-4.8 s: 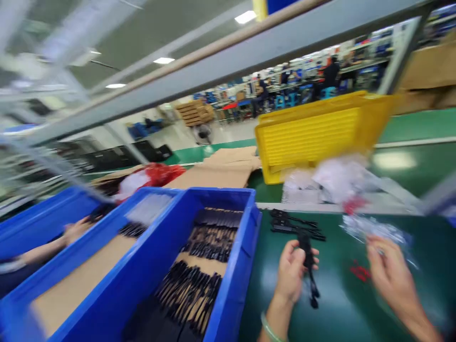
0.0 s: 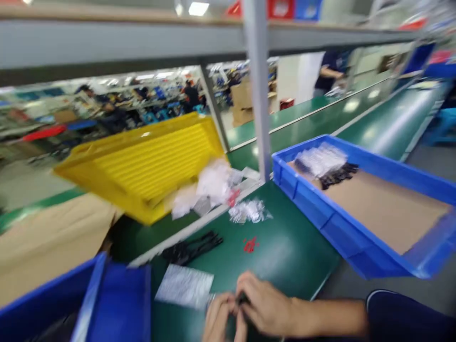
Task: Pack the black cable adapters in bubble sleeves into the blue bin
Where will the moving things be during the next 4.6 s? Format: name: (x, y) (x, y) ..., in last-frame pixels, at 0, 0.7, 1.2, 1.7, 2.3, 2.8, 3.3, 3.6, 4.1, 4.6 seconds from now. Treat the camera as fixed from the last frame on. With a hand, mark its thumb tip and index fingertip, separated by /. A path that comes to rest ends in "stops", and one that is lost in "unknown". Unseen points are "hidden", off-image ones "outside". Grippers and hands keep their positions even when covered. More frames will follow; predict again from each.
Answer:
black cable adapter: (242, 300) (246, 307) (261, 249) (291, 204) (296, 210) stops
black cable adapter: hidden (178, 260) (178, 260) (178, 260) (167, 271) (135, 305) (178, 278) (199, 272) (195, 276) (194, 275)
clear bubble sleeve: (215, 302) (244, 307) (259, 247) (288, 202) (294, 207) stops
clear bubble sleeve: (185, 286) (185, 286) (185, 286) (173, 310) (172, 312) (171, 307) stops
left hand: (243, 297)/(247, 302) (225, 314)/(231, 321) (209, 294)/(207, 288) (199, 294)/(196, 299) (186, 277)/(191, 280) (164, 285)/(173, 276) (183, 280)/(200, 268) (213, 281)/(222, 273) (212, 281)/(220, 273) (209, 281)/(218, 270)
right hand: (245, 308)/(236, 298) (261, 287)/(251, 296) (268, 243)/(270, 248) (292, 215)/(287, 210) (200, 256)/(198, 257) (204, 284)/(199, 286) (218, 264)/(210, 265) (218, 265)/(207, 270) (217, 268)/(207, 270) (216, 272)/(205, 277)

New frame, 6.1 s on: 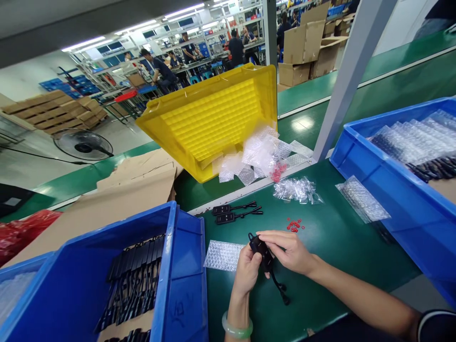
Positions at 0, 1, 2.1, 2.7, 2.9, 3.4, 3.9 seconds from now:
black cable adapter: (261, 251) (258, 249) (265, 242) (267, 271) (268, 277) (273, 269) (285, 277)
clear bubble sleeve: (224, 256) (224, 256) (221, 258) (235, 268) (236, 269) (273, 266) (285, 276)
clear protective film strip: hidden (277, 249) (339, 205) stops
left hand: (259, 253)/(267, 249) (257, 245)/(262, 245) (251, 248)/(251, 245) (256, 269)/(253, 276) (254, 273)/(254, 278) (292, 297)/(299, 295) (275, 286)/(280, 291)
right hand: (269, 243)/(257, 240) (280, 233)/(279, 239) (291, 263)/(282, 270) (298, 299)/(296, 312) (301, 296)/(297, 309) (294, 284)/(281, 279) (306, 282)/(288, 277)

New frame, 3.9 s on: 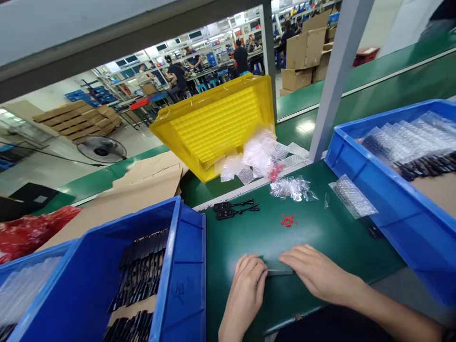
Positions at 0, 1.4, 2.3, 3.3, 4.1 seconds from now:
black cable adapter: (276, 267) (353, 201) stops
black cable adapter: (227, 214) (227, 214) (227, 214) (222, 241) (234, 255)
clear bubble sleeve: (275, 266) (350, 198) stops
clear protective film strip: (326, 199) (313, 197) hidden hidden hidden
left hand: (265, 273)/(270, 278) (257, 246)/(257, 243) (261, 247)/(263, 246) (217, 239)/(221, 234) (218, 256)/(240, 247)
right hand: (292, 269)/(277, 265) (320, 194)/(314, 195) (272, 187)/(277, 176) (239, 249)/(237, 247) (233, 245)/(227, 250)

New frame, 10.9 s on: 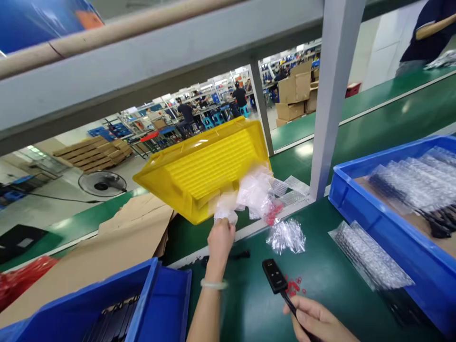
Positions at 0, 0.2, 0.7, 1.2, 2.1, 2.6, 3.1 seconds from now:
black cable adapter: (276, 277) (274, 292) outside outside hidden (407, 300) (338, 279)
clear bubble sleeve: (226, 209) (204, 274) outside outside hidden (400, 292) (336, 276)
left hand: (229, 227)/(230, 229) (204, 283)/(205, 286) outside outside outside unknown
right hand: (297, 315)/(285, 322) (294, 327)/(285, 337) outside outside unknown

